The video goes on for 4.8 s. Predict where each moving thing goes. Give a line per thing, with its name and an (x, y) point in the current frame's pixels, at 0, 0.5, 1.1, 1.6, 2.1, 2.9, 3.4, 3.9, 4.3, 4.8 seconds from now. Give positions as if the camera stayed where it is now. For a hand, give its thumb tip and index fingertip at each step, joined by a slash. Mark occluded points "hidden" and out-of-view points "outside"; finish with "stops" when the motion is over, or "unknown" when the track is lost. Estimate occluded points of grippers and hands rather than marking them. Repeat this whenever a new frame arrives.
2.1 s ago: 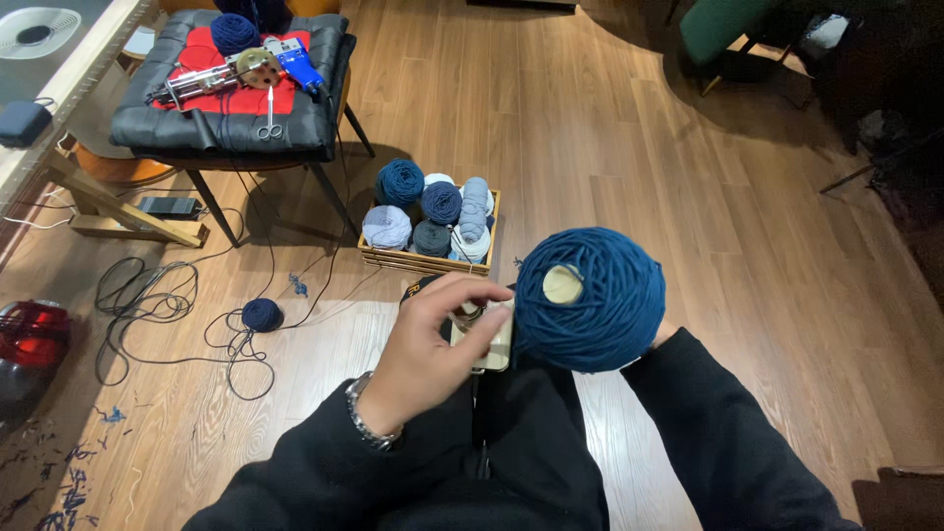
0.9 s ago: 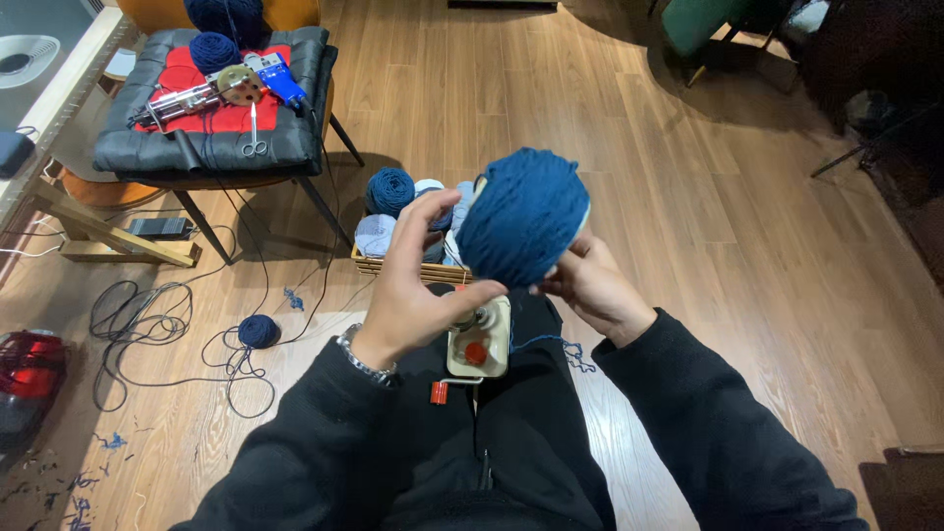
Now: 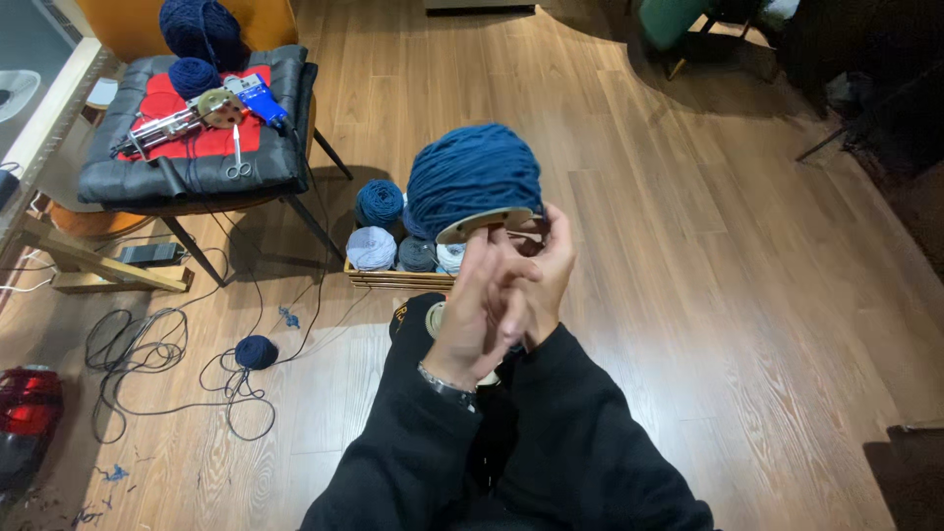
teal yarn ball: (474, 177) (463, 196) (494, 285) (465, 234) (473, 219) (479, 232) (456, 193) (456, 206) (466, 239) (463, 244)
cream plastic winder spool: (484, 223) (439, 232) (479, 236) (512, 239) (434, 201) hidden hidden (421, 189) (445, 204) hidden
left hand: (493, 253)/(504, 238) (429, 208)/(445, 230) (445, 276)/(467, 289) (417, 202)/(453, 231) (443, 222)/(450, 251) (437, 217)/(458, 241) (419, 203)/(436, 217) (425, 212)/(437, 228) (433, 230)/(447, 241) (429, 231)/(445, 244)
right hand: (495, 227)/(532, 207) (494, 286)/(503, 292) (518, 233)/(535, 261) (500, 319)/(507, 339) (497, 282)/(506, 309) (502, 294)/(502, 309) (473, 292)/(476, 311) (491, 255)/(485, 280) (518, 182)/(515, 200) (506, 195)/(504, 212)

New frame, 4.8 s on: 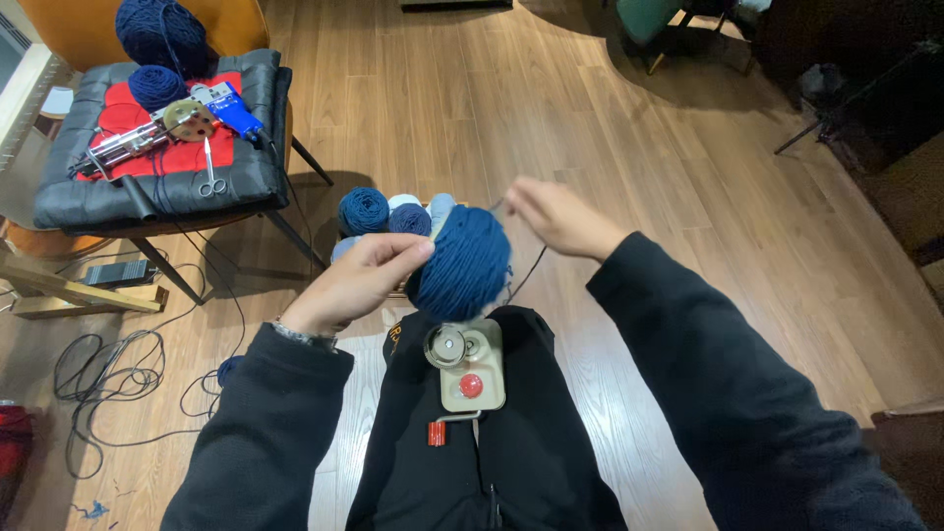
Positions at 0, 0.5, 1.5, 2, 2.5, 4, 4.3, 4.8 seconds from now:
teal yarn ball: (462, 264) (463, 272) (453, 213) (432, 192) (446, 236) (394, 260) stops
cream plastic winder spool: hidden hidden hidden (386, 176) (487, 237) (367, 263) (370, 265) (377, 273)
left hand: (426, 253)/(442, 264) (420, 249)/(445, 257) (406, 215)/(422, 233) (401, 201)/(415, 211) (381, 217)/(412, 238) (371, 265)/(393, 261) (361, 271)/(383, 266) (360, 272)/(382, 266)
right hand: (504, 210)/(503, 227) (504, 232)/(504, 251) (467, 312)/(474, 328) (456, 262)/(465, 294) (493, 269)/(495, 288) (466, 246)/(479, 221) (470, 241)/(487, 223) (463, 252)/(484, 217)

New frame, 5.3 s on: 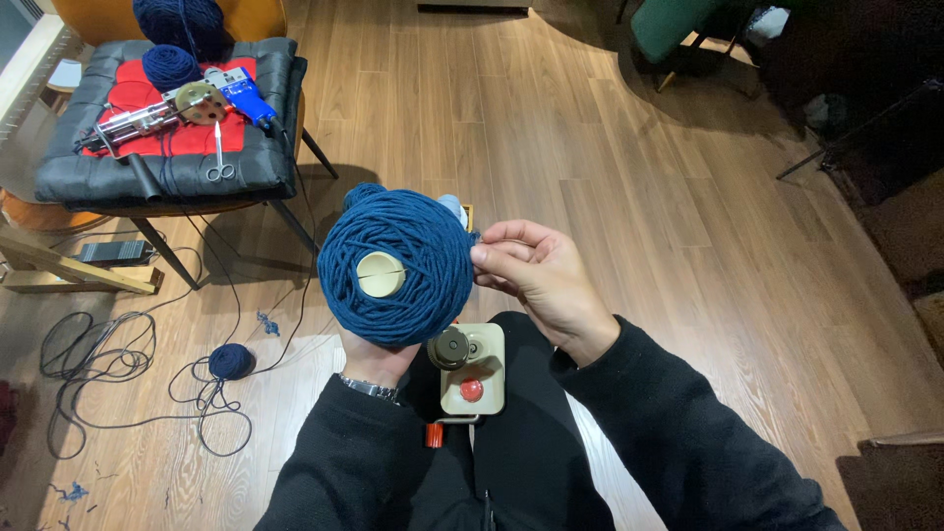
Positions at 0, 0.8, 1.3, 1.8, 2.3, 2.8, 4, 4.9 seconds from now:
teal yarn ball: (397, 265) (399, 263) (400, 268) (394, 263) (447, 259) (471, 331) (464, 323) (436, 232)
cream plastic winder spool: (381, 274) (378, 266) (380, 271) (378, 264) (391, 242) (449, 285) (442, 257) (366, 195)
left hand: (360, 280)/(384, 275) (354, 284)/(379, 277) (352, 289)/(379, 282) (366, 253)/(402, 245) (384, 270)/(414, 275) (435, 303)/(468, 306) (428, 280)/(459, 285) (349, 166)/(352, 199)
right hand: (473, 258)/(485, 243) (478, 254)/(488, 228) (472, 267)/(475, 251) (488, 247)/(486, 238) (522, 265)/(521, 180) (503, 392)/(470, 265) (490, 369)/(455, 273) (448, 241)/(434, 202)

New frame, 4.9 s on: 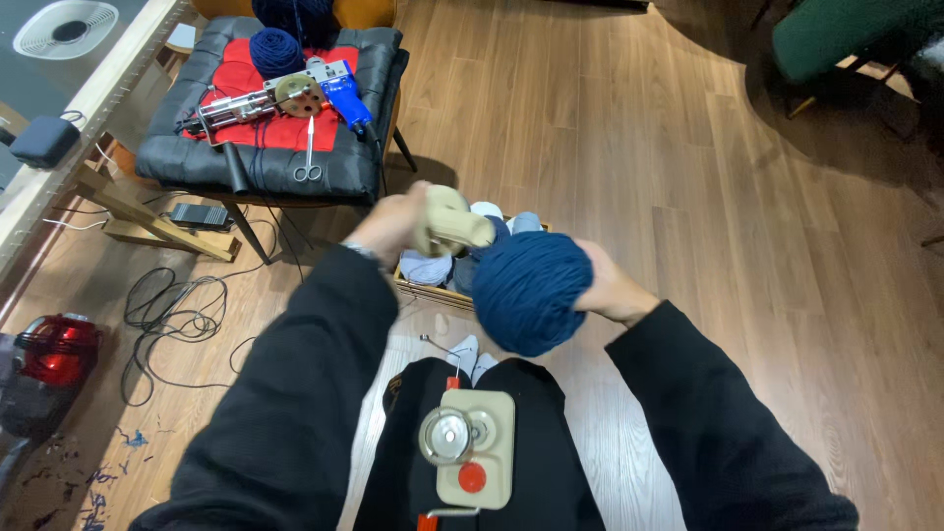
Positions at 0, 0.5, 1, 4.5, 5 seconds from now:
teal yarn ball: (531, 292) (556, 241) (459, 267) (442, 256) (442, 256)
cream plastic winder spool: (454, 224) (404, 251) (405, 271) hidden (399, 309)
large navy yarn ball: (292, 15) (292, 15) (292, 15) outside hidden
left hand: (444, 194)/(438, 224) (373, 255)/(395, 264) (381, 286)/(395, 284) unknown
right hand: (545, 309)/(534, 255) (557, 236)/(559, 237) (460, 260)/(457, 268) outside unknown

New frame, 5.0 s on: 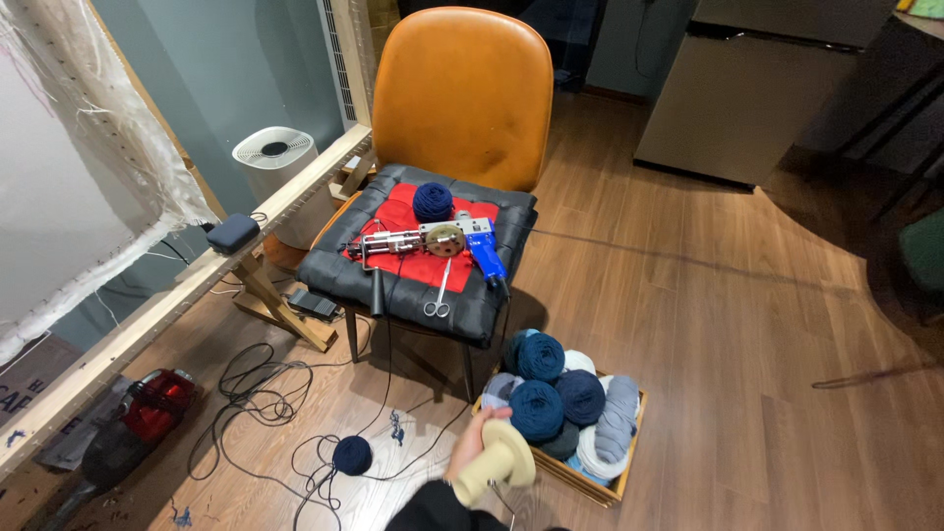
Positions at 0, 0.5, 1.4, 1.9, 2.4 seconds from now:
cream plastic winder spool: (494, 462) (575, 440) (703, 491) outside (606, 448)
left hand: (490, 413)/(511, 417) (593, 385)/(603, 398) (760, 460)/(708, 395) (815, 519)/(774, 446) (671, 443)/(649, 450)

